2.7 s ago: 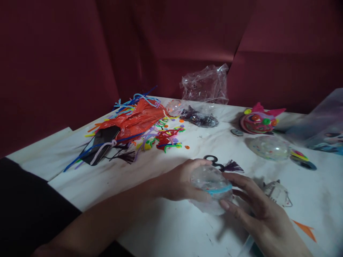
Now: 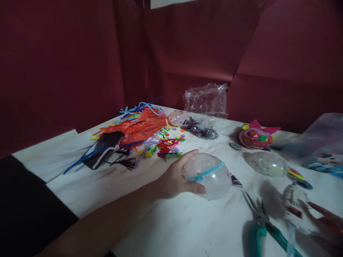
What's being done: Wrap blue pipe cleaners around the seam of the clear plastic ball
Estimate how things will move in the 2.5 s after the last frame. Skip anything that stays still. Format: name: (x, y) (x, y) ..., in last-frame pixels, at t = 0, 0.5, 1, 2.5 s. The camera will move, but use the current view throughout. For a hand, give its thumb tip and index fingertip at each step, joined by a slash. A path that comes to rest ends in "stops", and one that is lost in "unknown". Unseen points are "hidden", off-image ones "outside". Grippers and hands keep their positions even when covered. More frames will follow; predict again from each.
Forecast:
clear plastic ball with blue band: (207, 176) (206, 178) (216, 191) (220, 198)
left hand: (209, 194)/(198, 152) (209, 197)/(198, 154) (220, 215)/(207, 164) (218, 197)/(212, 170)

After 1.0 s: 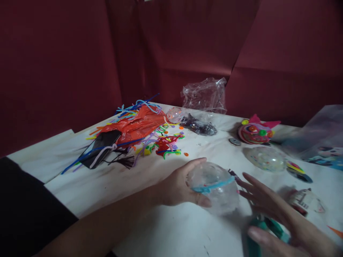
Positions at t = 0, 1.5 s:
clear plastic ball with blue band: (213, 188) (218, 194)
left hand: (217, 212)/(205, 161) (216, 194)/(210, 167)
right hand: (246, 218)/(246, 177) (221, 208)/(234, 179)

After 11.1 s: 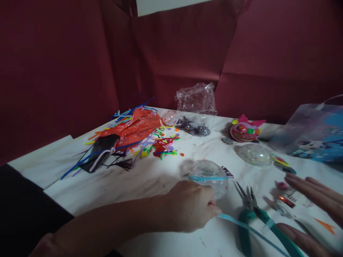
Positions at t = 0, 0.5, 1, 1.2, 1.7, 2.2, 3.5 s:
clear plastic ball with blue band: (208, 179) (208, 179) (208, 179) (208, 179) (219, 184) (222, 183) (223, 185)
light blue pipe cleaner: (252, 230) (223, 223) (221, 216) (221, 213) (276, 236) (234, 199) (291, 250)
left hand: (222, 210)/(214, 217) (222, 220)/(219, 225) (220, 212)/(213, 215) (213, 190)/(202, 173) (230, 209)/(224, 165) (229, 186)/(226, 164) (234, 193)/(230, 166)

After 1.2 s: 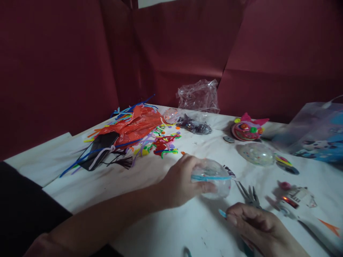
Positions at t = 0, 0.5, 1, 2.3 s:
clear plastic ball with blue band: (211, 179) (222, 184) (225, 183) (227, 185)
light blue pipe cleaner: (223, 214) (282, 240) (238, 199) (299, 255)
left hand: (216, 190)/(205, 173) (234, 210)/(228, 164) (233, 186)/(229, 163) (238, 194)/(233, 166)
right hand: (230, 213)/(228, 229) (249, 197)/(251, 217) (244, 199)/(247, 220) (244, 190)/(251, 212)

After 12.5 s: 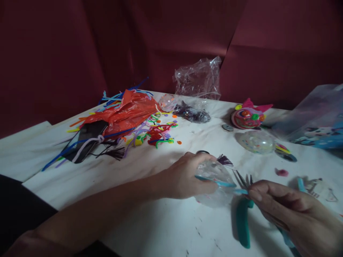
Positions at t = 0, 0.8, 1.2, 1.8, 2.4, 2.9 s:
light blue pipe cleaner: (288, 240) (227, 186) (227, 185) (225, 187) (225, 190) (225, 191)
left hand: (217, 189)/(216, 161) (220, 191)/(215, 161) (220, 189)/(212, 160) (221, 193)/(214, 162) (221, 198)/(216, 165) (222, 201)/(215, 165)
right hand: (251, 190)/(247, 202) (235, 188)/(236, 204) (236, 191)/(233, 197) (229, 193)/(228, 204) (230, 194)/(231, 210) (230, 195)/(233, 212)

